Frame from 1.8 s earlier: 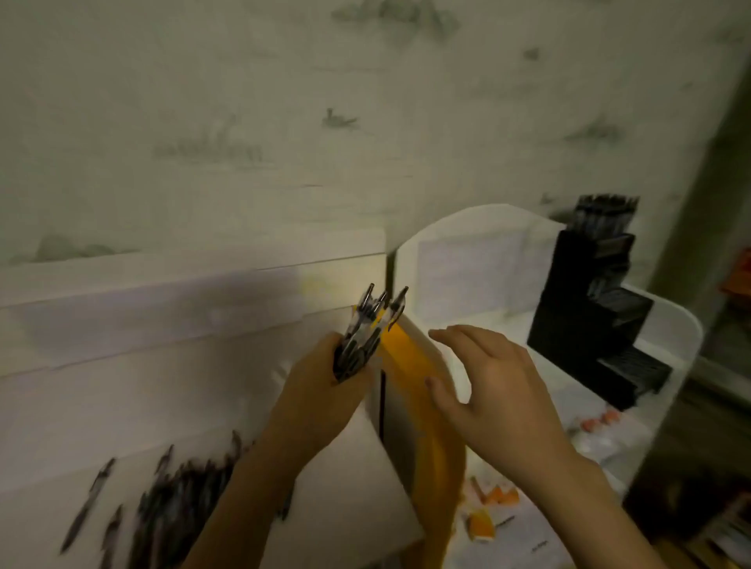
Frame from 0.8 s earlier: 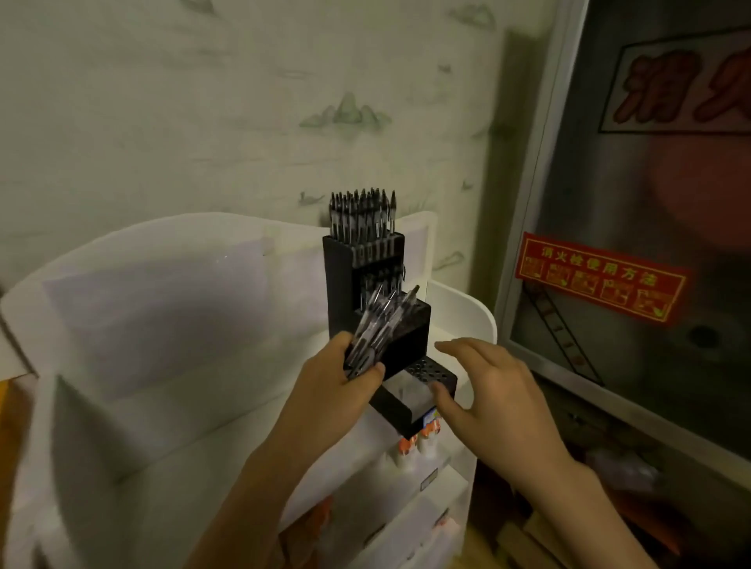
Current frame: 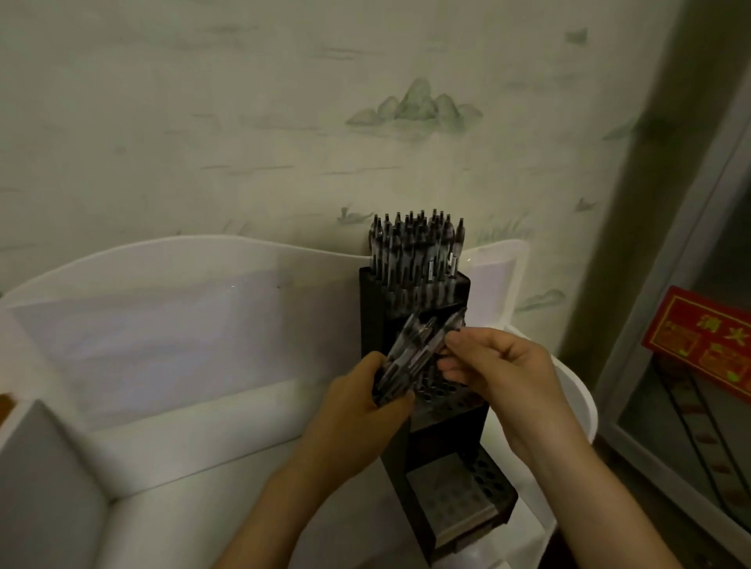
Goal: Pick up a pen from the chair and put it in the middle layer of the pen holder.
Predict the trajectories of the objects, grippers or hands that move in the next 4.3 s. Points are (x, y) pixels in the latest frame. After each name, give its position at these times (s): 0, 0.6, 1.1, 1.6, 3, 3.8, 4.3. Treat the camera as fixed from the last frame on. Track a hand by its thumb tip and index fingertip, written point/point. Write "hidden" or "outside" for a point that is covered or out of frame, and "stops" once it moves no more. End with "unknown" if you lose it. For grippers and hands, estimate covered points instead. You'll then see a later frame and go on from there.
bunch of black pens: (407, 358) (371, 343) (377, 341) (381, 340) (395, 336) (394, 336) (400, 329)
black click pen: (432, 346) (426, 344) (423, 348) (420, 364) hidden hidden hidden
black click pen: hidden hidden hidden hidden (439, 338) (434, 349) (433, 357)
left hand: (412, 387)/(398, 392) (378, 370)/(369, 374) (384, 366)/(375, 371) (390, 366)/(378, 372) (405, 356)/(387, 372) (404, 354)/(387, 370) (410, 350)/(392, 365)
right hand: (454, 334)/(448, 332) (437, 322)/(441, 314) (428, 335)/(431, 329) (419, 352)/(423, 344) (447, 324)/(448, 317) (436, 325)/(436, 321) (432, 339)/(432, 338)

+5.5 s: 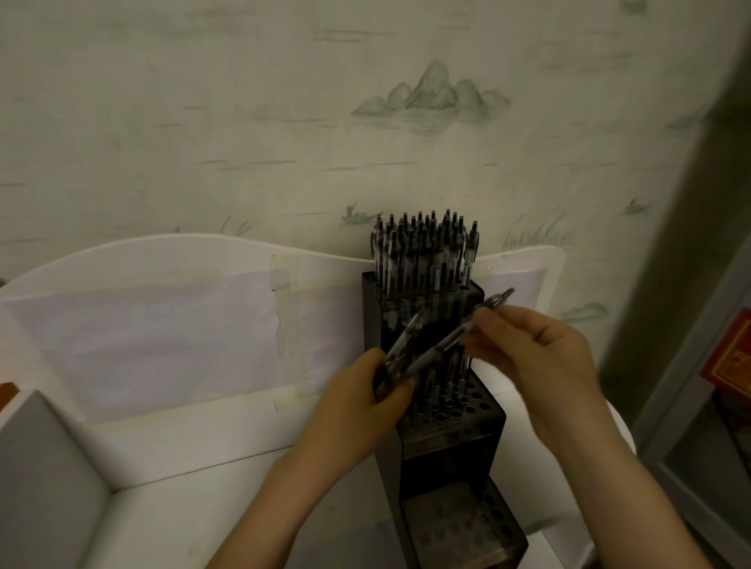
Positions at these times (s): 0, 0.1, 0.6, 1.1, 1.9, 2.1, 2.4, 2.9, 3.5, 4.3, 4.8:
bunch of black pens: (398, 352) (392, 350) (383, 353) (380, 351) (398, 354) (405, 376) (400, 384) (391, 369) (387, 366) hidden hidden
black click pen: (455, 336) (480, 326) (453, 369) (448, 367) hidden hidden hidden hidden hidden hidden hidden
black click pen: hidden hidden hidden hidden hidden (420, 352) (450, 336) (476, 344) (465, 371) hidden hidden
black click pen: hidden hidden hidden hidden hidden hidden hidden hidden hidden (416, 376) (434, 362)
left hand: (409, 378)/(394, 388) (404, 374)/(383, 389) (399, 374)/(381, 390) (398, 371)/(377, 390) (414, 378)/(395, 392) (428, 385)/(415, 396) (427, 384)/(413, 396) (415, 371)/(397, 385) (413, 368)/(394, 384) (438, 393)/(422, 386) (446, 398)/(441, 372)
right hand: (482, 316)/(475, 311) (499, 307)/(499, 298) (455, 343)/(460, 331) (444, 337)/(451, 331) (436, 349)/(437, 346) (432, 345)/(428, 343) (472, 320)/(471, 317) (486, 328)/(488, 323) (465, 361)/(467, 357) (419, 373)/(422, 369) (444, 359)/(441, 349)

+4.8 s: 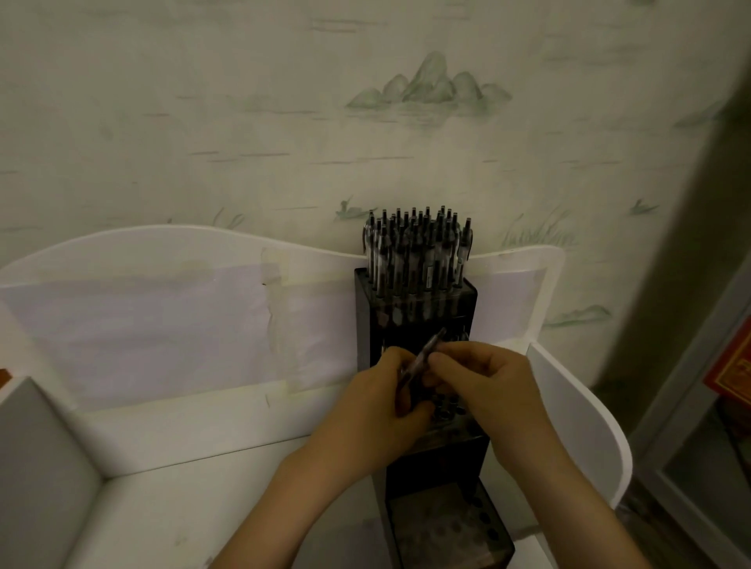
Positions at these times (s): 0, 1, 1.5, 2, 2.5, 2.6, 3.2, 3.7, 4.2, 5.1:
black click pen: (420, 361) (466, 359) (471, 370) hidden hidden hidden hidden hidden hidden hidden
left hand: (431, 399)/(427, 371) (423, 417)/(417, 367) (413, 420)/(402, 365) (263, 523)/(220, 442) outside outside unknown
right hand: (431, 358)/(427, 349) (474, 341)/(468, 335) (477, 356)/(484, 326) (276, 529)/(270, 436) outside outside unknown

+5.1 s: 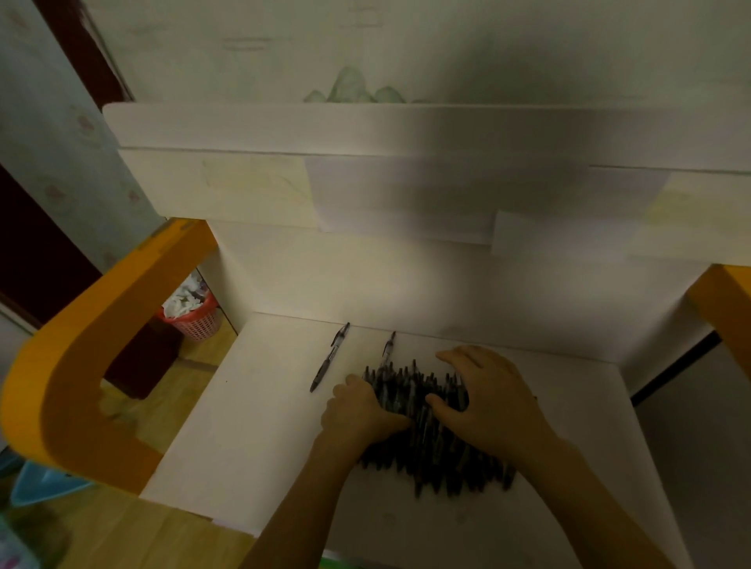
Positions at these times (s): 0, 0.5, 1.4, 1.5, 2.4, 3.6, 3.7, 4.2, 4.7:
bunch of black pens: (373, 417) (371, 408) (349, 408) (348, 402) (380, 364) hidden hidden hidden outside
left hand: (409, 422)/(356, 383) (397, 417)/(361, 390) (355, 419)/(352, 417) (353, 416)/(348, 404) (385, 379)/(379, 379) unknown
right hand: (428, 394)/(438, 347) (427, 385)/(435, 351) (414, 379)/(422, 351) (413, 377)/(421, 349) (433, 381)/(452, 341) unknown

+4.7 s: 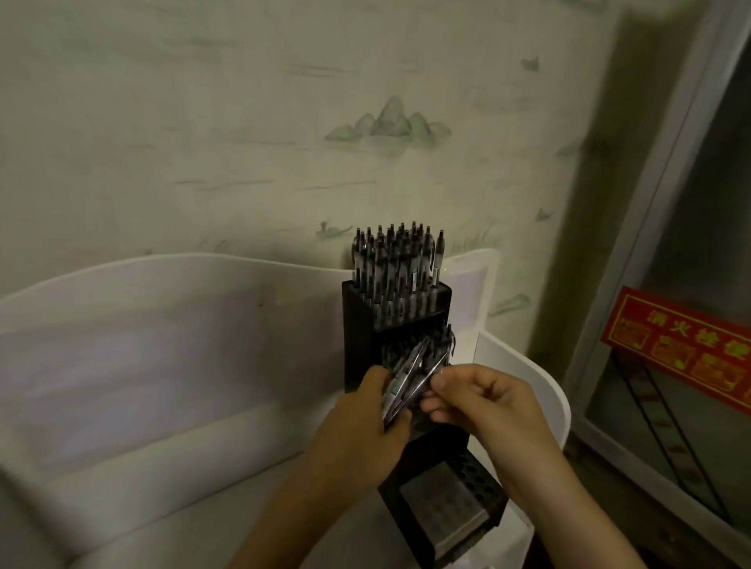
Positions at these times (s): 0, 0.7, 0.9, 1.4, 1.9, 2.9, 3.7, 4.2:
bunch of black pens: (406, 379) (364, 362) (360, 362) (376, 360) (389, 361) (376, 360) (384, 354) (401, 356)
black click pen: (422, 382) (408, 355) (402, 359) (403, 377) hidden hidden hidden hidden
black click pen: hidden hidden hidden hidden hidden (426, 347) (422, 365) hidden
left hand: (408, 408)/(403, 396) (371, 383)/(364, 378) (366, 384)/(361, 378) (382, 381)/(374, 378) (398, 388)/(392, 380) (374, 379)/(376, 381) (386, 375)/(384, 379) (404, 377)/(408, 376)
right hand: (436, 381)/(428, 382) (416, 340)/(416, 334) (408, 348)/(409, 341) (405, 374)/(404, 363) (404, 368)/(403, 363) (434, 334)/(433, 327) (426, 360)/(427, 349) (426, 349)/(422, 350)

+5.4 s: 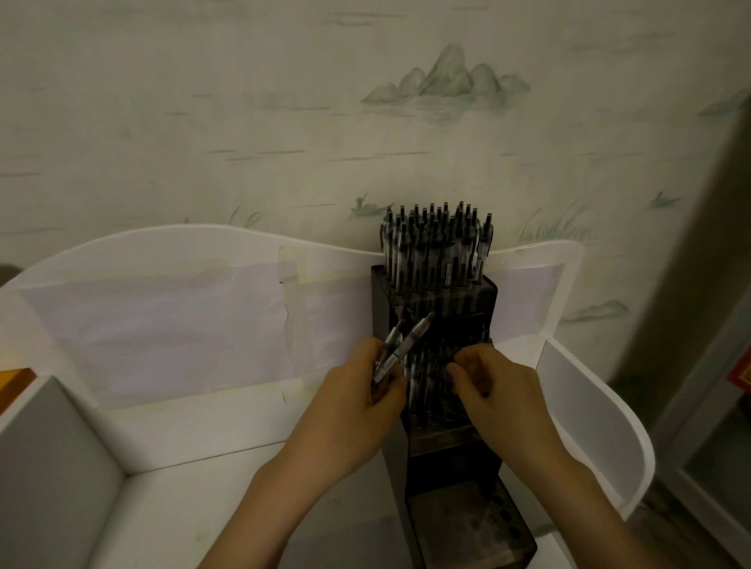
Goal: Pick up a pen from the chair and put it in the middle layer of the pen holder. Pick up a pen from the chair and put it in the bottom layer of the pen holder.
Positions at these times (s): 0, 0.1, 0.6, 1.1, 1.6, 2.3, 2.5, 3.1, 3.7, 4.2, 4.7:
bunch of black pens: (397, 351) (398, 351) (418, 355) (401, 353) (408, 359) hidden hidden hidden hidden hidden hidden
black click pen: hidden hidden (431, 356) (505, 319) (471, 364) hidden hidden hidden hidden hidden hidden
black click pen: hidden hidden hidden hidden hidden (436, 370) (442, 372) (492, 333) (487, 363) (487, 379) hidden
left hand: (400, 377)/(390, 385) (401, 377)/(391, 386) (429, 386)/(420, 394) (411, 364)/(415, 376) (411, 367)/(427, 372) (441, 381)/(456, 387) (446, 385)/(464, 397) (444, 387)/(448, 339) (437, 392)/(429, 322) (435, 402)/(426, 335) (284, 512)/(258, 432)
right hand: (450, 367)/(450, 364) (449, 372)/(450, 369) (448, 355)/(443, 342) (524, 312)/(527, 305) (478, 353)/(475, 348) (459, 365)/(459, 351) (461, 363)/(458, 351) (520, 319)/(522, 313) (492, 346)/(493, 340) (487, 366)/(491, 341) (293, 517)/(288, 418)

